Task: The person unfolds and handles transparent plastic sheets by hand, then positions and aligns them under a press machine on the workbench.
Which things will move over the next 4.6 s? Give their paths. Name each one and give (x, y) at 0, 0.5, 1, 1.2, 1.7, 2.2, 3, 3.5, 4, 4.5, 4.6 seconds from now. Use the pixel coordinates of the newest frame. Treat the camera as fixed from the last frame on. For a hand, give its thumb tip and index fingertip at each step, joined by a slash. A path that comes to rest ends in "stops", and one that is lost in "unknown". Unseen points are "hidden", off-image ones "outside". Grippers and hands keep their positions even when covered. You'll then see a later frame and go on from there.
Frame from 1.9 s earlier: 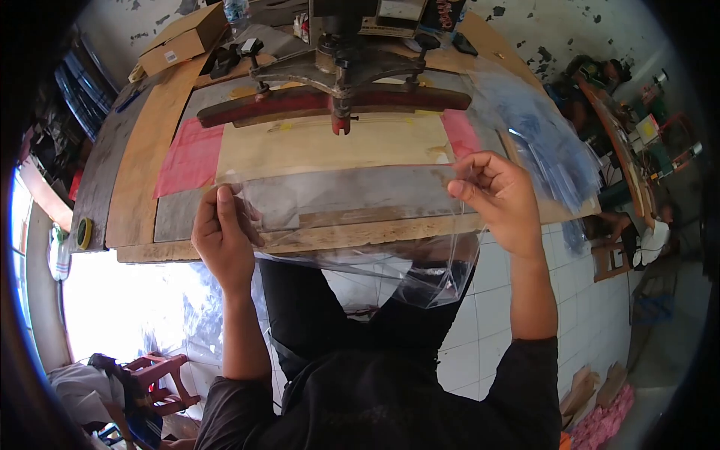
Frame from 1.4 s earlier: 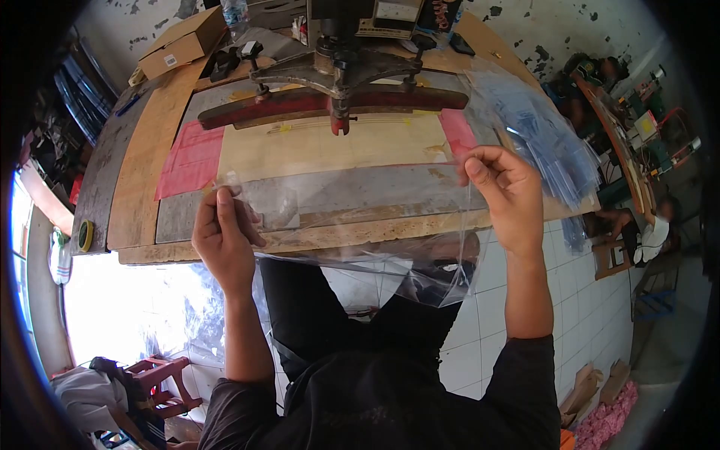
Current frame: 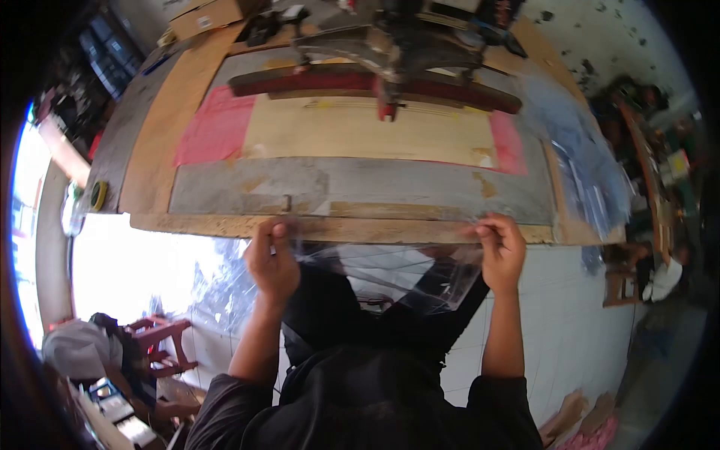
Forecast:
transparent plastic sheet: (385, 254) (383, 244) (382, 245) (382, 247) (377, 240) (379, 248) (381, 272) (375, 263) (376, 258) (393, 258) (391, 258)
left hand: (278, 220)/(288, 221) (286, 214)/(299, 212) (284, 216)/(298, 216) (281, 212)/(294, 212) (275, 200)/(289, 199) (275, 197)/(289, 201) (252, 210)/(271, 209) (227, 204)/(247, 201) (238, 205)/(252, 192) (234, 192)/(265, 183) (233, 190)/(265, 182)
right hand: (478, 226)/(481, 222) (485, 224)/(486, 221) (485, 226)/(488, 222) (485, 229)/(488, 225) (475, 236)/(481, 228) (476, 234)/(480, 229) (502, 227)/(502, 218) (516, 195)/(511, 192) (514, 185)/(507, 176) (525, 197)/(521, 178) (522, 198)/(517, 180)

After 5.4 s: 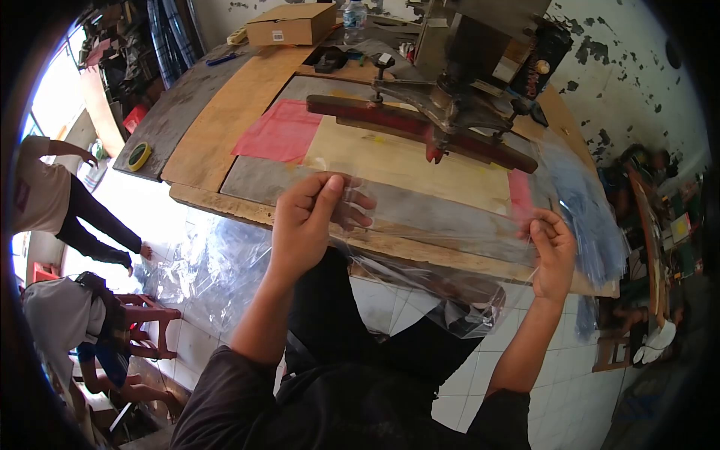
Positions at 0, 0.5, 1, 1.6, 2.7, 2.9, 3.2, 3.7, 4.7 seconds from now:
left hand: (334, 176)/(354, 183) (341, 178)/(362, 186) (334, 168)/(354, 179) (329, 169)/(347, 180) (350, 170)/(367, 178) (356, 171)/(372, 176) (357, 171)/(372, 178) (350, 166)/(366, 175) (325, 163)/(342, 170)
right hand: (533, 222)/(531, 211) (533, 223)/(534, 211) (533, 220)/(541, 207) (521, 218)/(516, 214) (530, 216)/(526, 209) (532, 217)/(528, 212) (534, 220)/(529, 217) (538, 222)/(534, 221) (518, 256)/(512, 232)

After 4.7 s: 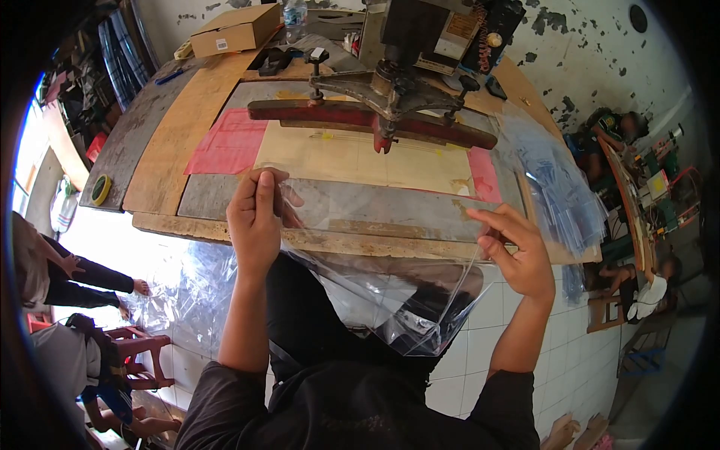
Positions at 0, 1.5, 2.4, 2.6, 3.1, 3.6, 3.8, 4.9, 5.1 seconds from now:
transparent plastic sheet: (380, 261) (385, 246) (383, 241) (389, 238) (383, 224) (382, 221) (382, 218) (380, 211) (382, 212)
left hand: (263, 172)/(284, 177) (273, 182)/(289, 189) (295, 174)/(304, 184) (306, 164)/(306, 174) (307, 155)/(308, 152) (308, 159)/(310, 153) (306, 157)/(311, 145) (311, 149)/(313, 140) (310, 150)/(313, 141)
right hand: (482, 240)/(472, 216) (487, 215)/(481, 207) (471, 201)/(472, 203) (461, 180)/(461, 183) (439, 167)/(443, 163) (451, 173)/(442, 166) (453, 174)/(441, 162) (451, 165)/(443, 154) (452, 165)/(443, 154)

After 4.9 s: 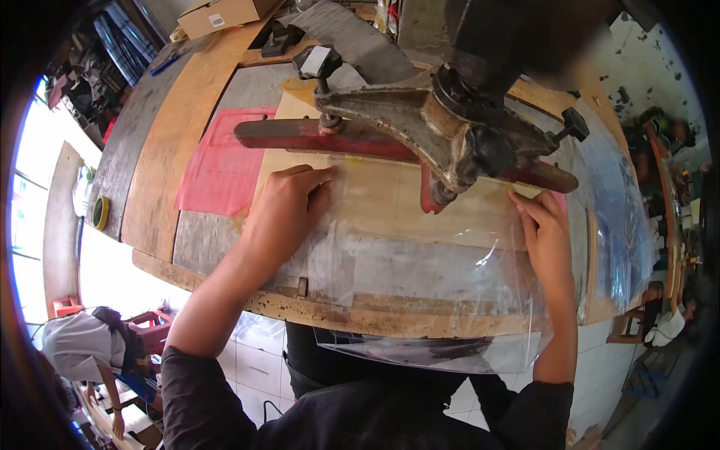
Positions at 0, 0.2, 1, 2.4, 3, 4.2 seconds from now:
transparent plastic sheet: (422, 272) (424, 273) (429, 270) (441, 277) stops
left hand: (327, 186)/(331, 168) (327, 187)/(332, 170) (327, 186)/(333, 170) (288, 266)/(289, 264) (282, 264)/(286, 268) (280, 264)/(286, 268)
right hand: (522, 210)/(514, 192) (522, 209)/(514, 192) (524, 212)/(514, 195) (575, 271)/(564, 275) (585, 277)/(569, 284) (586, 278)/(569, 286)

